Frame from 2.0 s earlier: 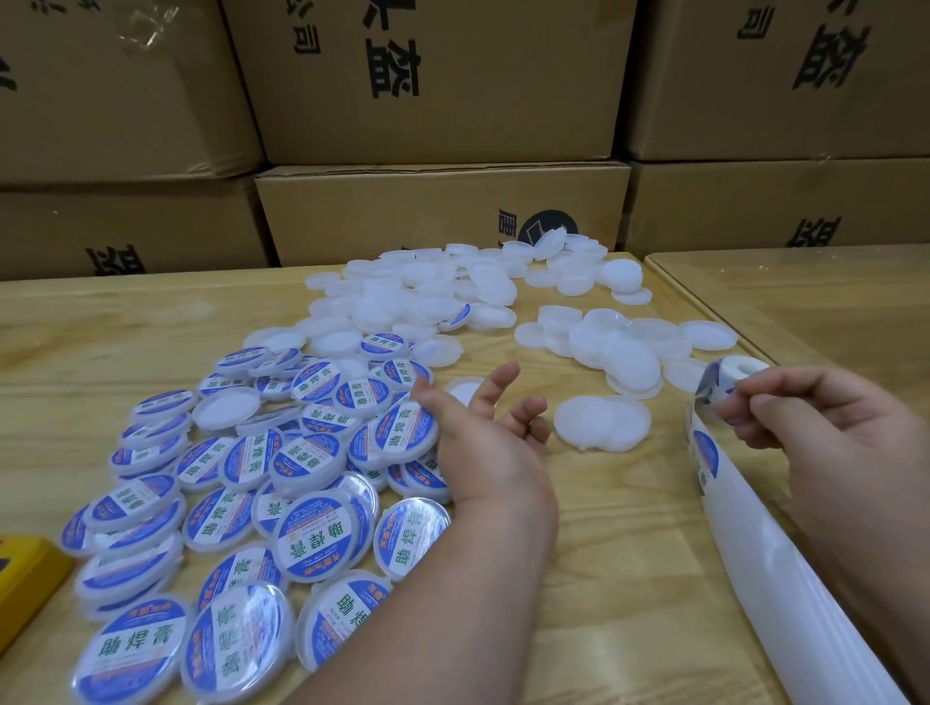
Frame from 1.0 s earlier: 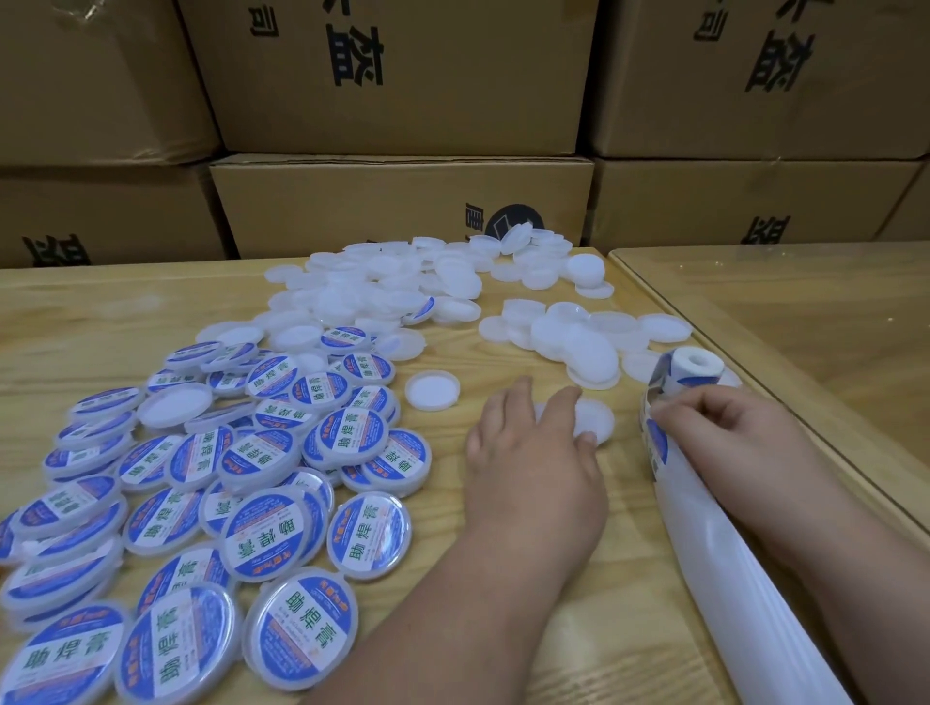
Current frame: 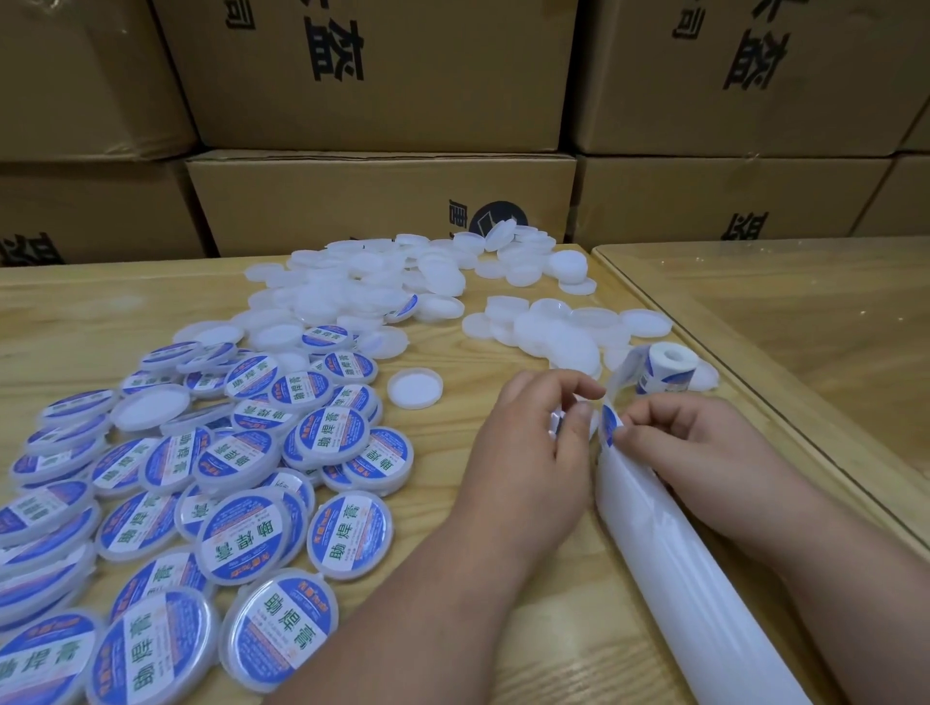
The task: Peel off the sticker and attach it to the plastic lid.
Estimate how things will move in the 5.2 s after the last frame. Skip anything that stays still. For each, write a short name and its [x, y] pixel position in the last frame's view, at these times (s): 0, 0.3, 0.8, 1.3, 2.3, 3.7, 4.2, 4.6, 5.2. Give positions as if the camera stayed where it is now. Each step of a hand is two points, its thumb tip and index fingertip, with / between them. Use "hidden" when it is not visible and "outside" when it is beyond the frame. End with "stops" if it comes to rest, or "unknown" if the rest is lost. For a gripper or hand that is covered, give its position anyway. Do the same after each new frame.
sticker roll with white backing strip: [625, 480] [621, 479] [617, 470] [624, 468] [610, 505] stops
white plastic lid: [557, 423] [567, 428] [550, 420] [492, 396] [502, 412] [508, 395] [526, 399] [534, 398] [513, 386]
round blue printed sticker: [609, 424] [609, 414] [588, 414] [552, 387] [552, 355] [542, 394] [530, 396] [537, 398] [513, 384]
left hand: [580, 402]/[611, 393] [613, 413]/[615, 388] [578, 405]/[595, 383] [513, 387]/[543, 364] [481, 347]/[518, 335] [495, 377]/[518, 353] [508, 388]/[531, 361] [512, 357]/[535, 355] [531, 378]/[511, 346]
right hand: [609, 431]/[609, 454] [600, 424]/[601, 439] [616, 431]/[615, 446] [641, 428]/[634, 443] [579, 379]/[576, 343] [564, 399]/[574, 361] [558, 401]/[565, 368] [557, 399]/[563, 370] [590, 391]/[569, 377]

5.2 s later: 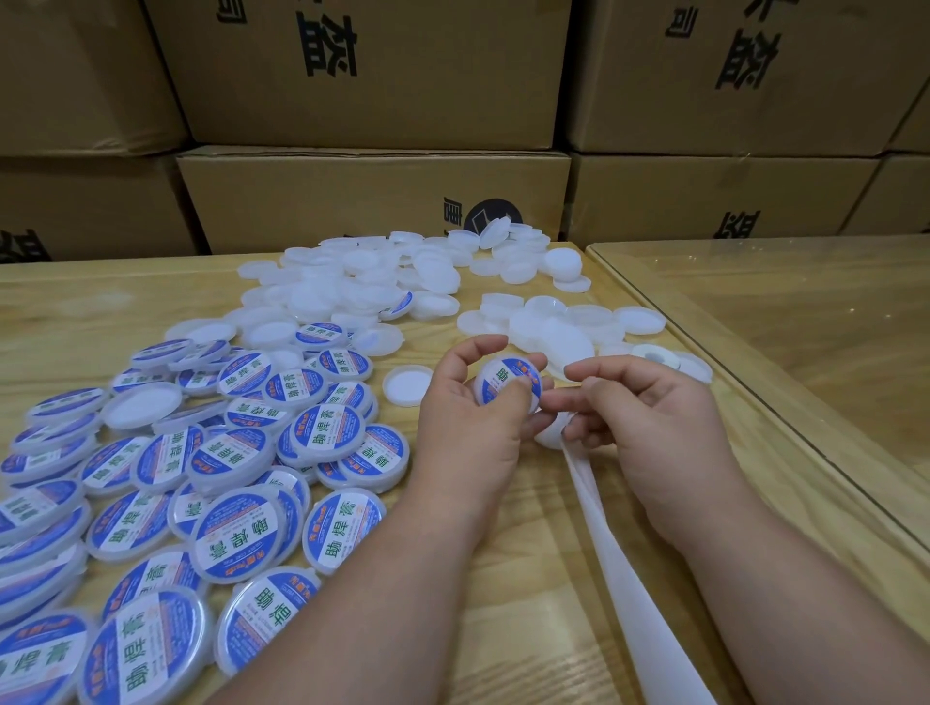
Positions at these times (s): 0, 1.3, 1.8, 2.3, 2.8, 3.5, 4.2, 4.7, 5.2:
sticker roll with white backing strip: [587, 487] [604, 461] [620, 462] [628, 464] [623, 457] [604, 464] [593, 467] [585, 434] [597, 474]
white plastic lid: [509, 382] [325, 408] stops
white plastic lid: [552, 430] [552, 430] [574, 419] [572, 429] [544, 383] [532, 403] [535, 405] [465, 379] [469, 378]
round blue printed sticker: [509, 381] [325, 405] stops
round blue printed sticker: hidden [590, 410] [607, 410] [612, 412] [609, 389] [587, 388] [579, 391] [529, 375] [529, 366]
left hand: [527, 375]/[507, 342] [395, 342]/[415, 342] [569, 430]/[575, 378] [583, 442]/[578, 386] [518, 351]/[545, 412] [597, 395]/[576, 385] [583, 396]/[581, 386] [498, 390]/[519, 361] [501, 383]/[529, 363]
right hand: [586, 387]/[565, 373] [602, 364]/[626, 424] [622, 398]/[642, 424] [635, 399]/[654, 417] [624, 378]/[631, 415] [590, 376]/[582, 413] [577, 392]/[591, 423] [616, 383]/[640, 413] [583, 380]/[582, 340]

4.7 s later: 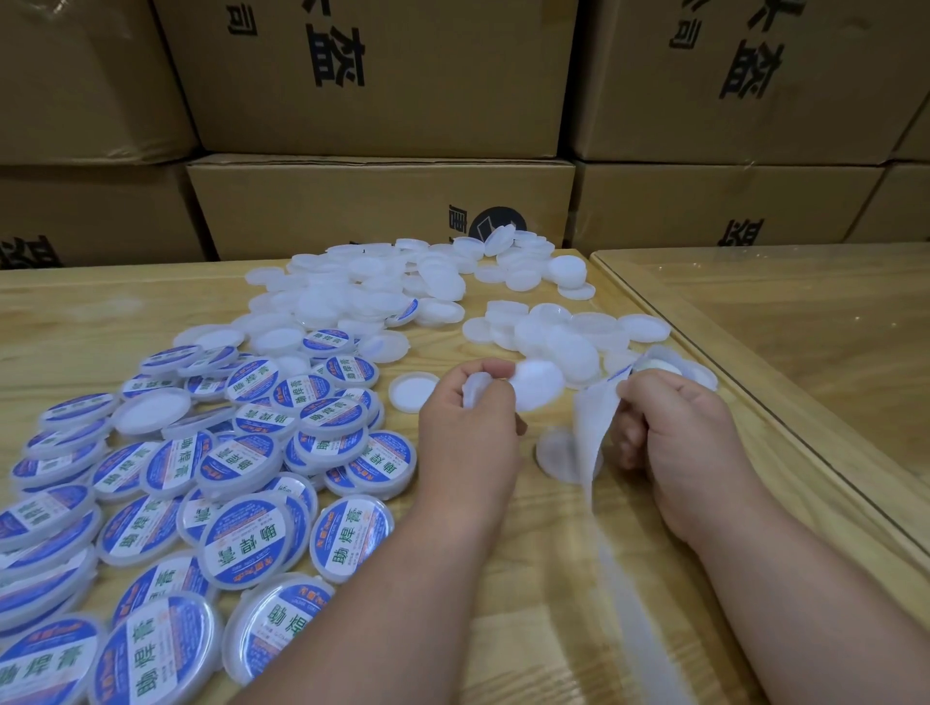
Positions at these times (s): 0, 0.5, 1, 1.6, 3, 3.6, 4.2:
sticker roll with white backing strip: [591, 443] [603, 483] [603, 483] [603, 483] [603, 483] [609, 471] [608, 460]
white plastic lid: [475, 390] [478, 388] [513, 410] [517, 396] [519, 394] [490, 371] [422, 354]
round blue printed sticker: [535, 384] [535, 375] [561, 371] [543, 406] [523, 394] [490, 370] [422, 352]
left hand: [505, 398]/[525, 369] [508, 391]/[535, 371] [505, 365]/[535, 355] [492, 354]/[549, 349] [541, 407]/[546, 352] [501, 347]/[539, 362] [413, 337]/[485, 370]
right hand: [621, 392]/[646, 422] [589, 389]/[588, 349] [587, 381]/[607, 337] [572, 395]/[591, 356] [597, 373]/[590, 363] [636, 377]/[622, 370] [640, 379]/[624, 371]

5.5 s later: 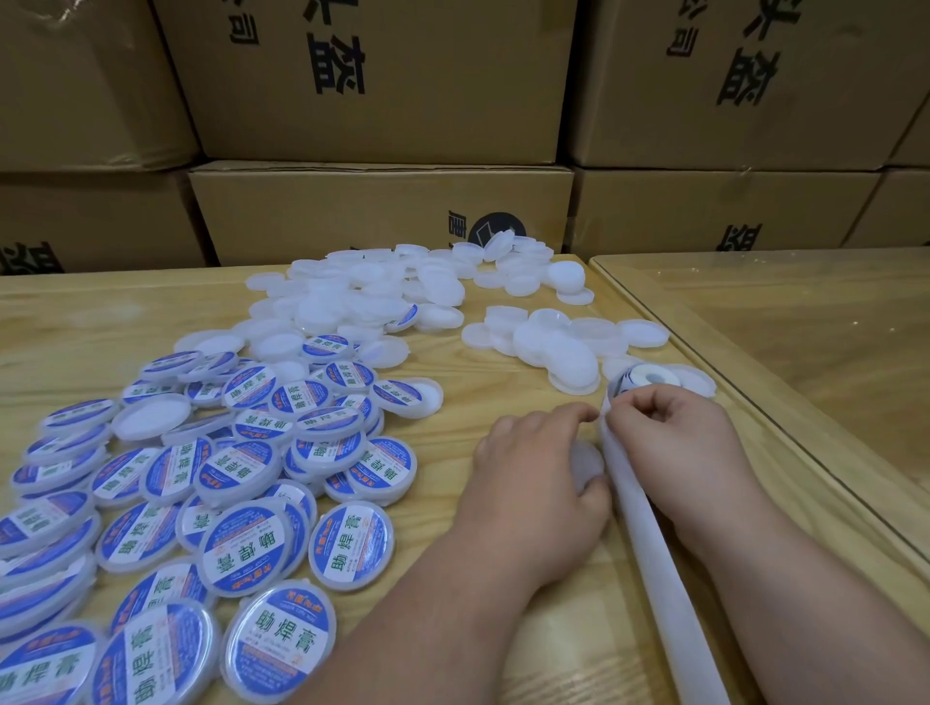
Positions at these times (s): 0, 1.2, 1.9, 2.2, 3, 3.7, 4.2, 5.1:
sticker roll with white backing strip: [622, 472] [609, 474] [588, 470] [587, 476] [613, 540] [620, 489] [608, 482] [611, 499]
white plastic lid: [586, 464] [539, 424] [521, 414] [534, 419] [577, 461] [562, 439] [518, 411] [560, 438]
round blue printed sticker: hidden hidden hidden hidden hidden [600, 421] [595, 442] [602, 440]
left hand: [598, 471]/[599, 403] [571, 412]/[571, 395] [551, 391]/[567, 385] [579, 397]/[576, 391] [605, 458]/[637, 461] [609, 424]/[610, 390] [558, 402]/[559, 377] [595, 437]/[603, 410]
right hand: [614, 415]/[604, 421] [597, 426]/[576, 419] [581, 421]/[568, 413] [587, 425]/[557, 410] [633, 433]/[629, 443] [592, 407]/[581, 440] [606, 429]/[611, 440] [608, 425]/[605, 443]

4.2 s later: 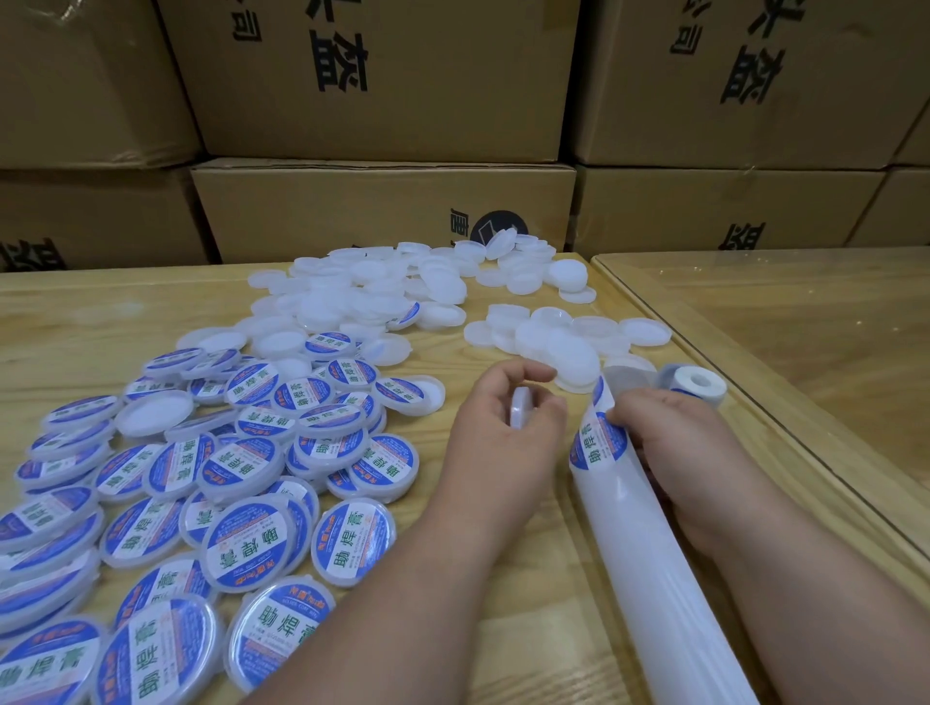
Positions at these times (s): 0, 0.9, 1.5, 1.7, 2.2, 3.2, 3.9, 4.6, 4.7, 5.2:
sticker roll with white backing strip: [610, 480] [613, 496] [604, 476] [623, 476] [620, 505] stops
white plastic lid: [520, 408] [562, 435] [498, 400] [482, 395] [486, 395] [521, 395] [537, 407] [542, 410] [542, 411] [537, 405]
round blue printed sticker: [597, 440] [604, 438] [558, 412] [543, 397] [549, 397] [599, 353] [547, 412] [551, 415] [552, 415] [540, 405]
left hand: [561, 399]/[562, 375] [598, 435]/[606, 408] [526, 407]/[553, 386] [507, 405]/[534, 381] [517, 407]/[526, 371] [500, 354]/[545, 351] [533, 414]/[569, 370] [549, 381]/[582, 367] [549, 384]/[582, 368] [549, 427]/[570, 369]
right hand: [609, 427]/[613, 438] [610, 423]/[608, 441] [634, 424]/[611, 434] [626, 405]/[630, 418] [593, 414]/[565, 377] [627, 361]/[646, 340] [575, 402]/[588, 379] stops

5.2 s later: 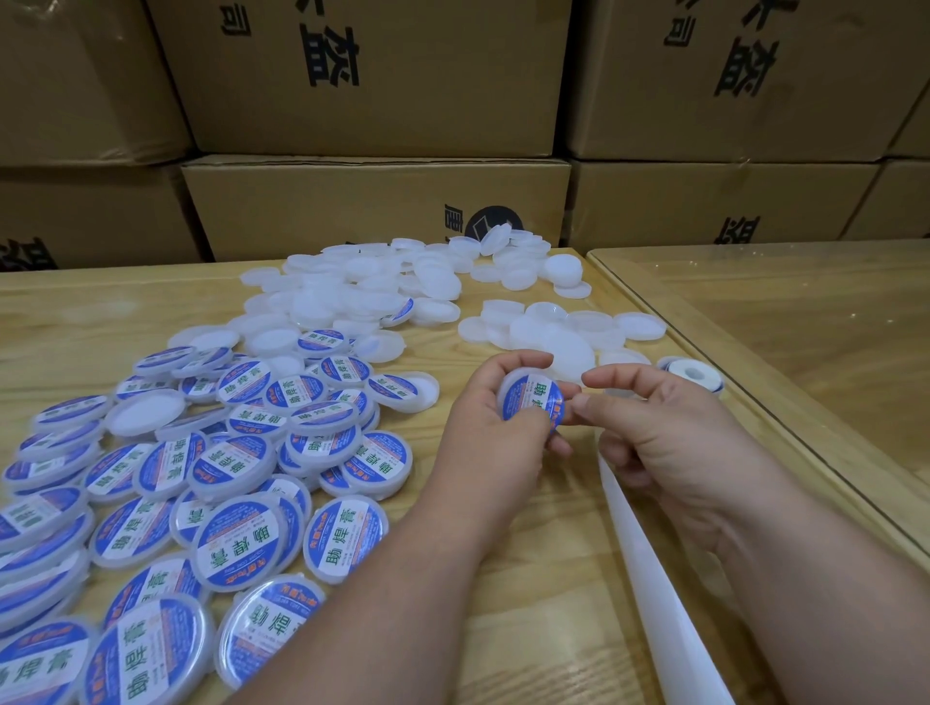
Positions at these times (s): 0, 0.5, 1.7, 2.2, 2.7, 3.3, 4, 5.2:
sticker roll with white backing strip: [615, 497] [615, 497] [630, 483] [625, 467] [624, 462] [626, 459] [617, 475] [574, 501]
white plastic lid: [530, 400] [513, 390] [493, 383] [386, 366] [310, 398] stops
white plastic lid: [568, 352] [568, 352] [568, 352] [568, 352] [568, 352] [568, 352] [578, 349] [528, 431]
round blue printed sticker: [533, 400] [516, 390] [494, 383] [386, 363] [310, 395] stops
left hand: [543, 421]/[563, 363] [534, 402]/[529, 347] [450, 341]/[506, 382] [409, 350]/[432, 340] [508, 381]/[520, 349] [568, 392]/[564, 343] [573, 353]/[549, 335] [558, 414]/[537, 422]
right hand: [572, 400]/[582, 379] [591, 400]/[574, 376] [637, 394]/[607, 390] [663, 385]/[631, 375] [668, 379]/[638, 354] [646, 394]/[671, 429] [603, 404]/[622, 433] [565, 449]/[571, 467]

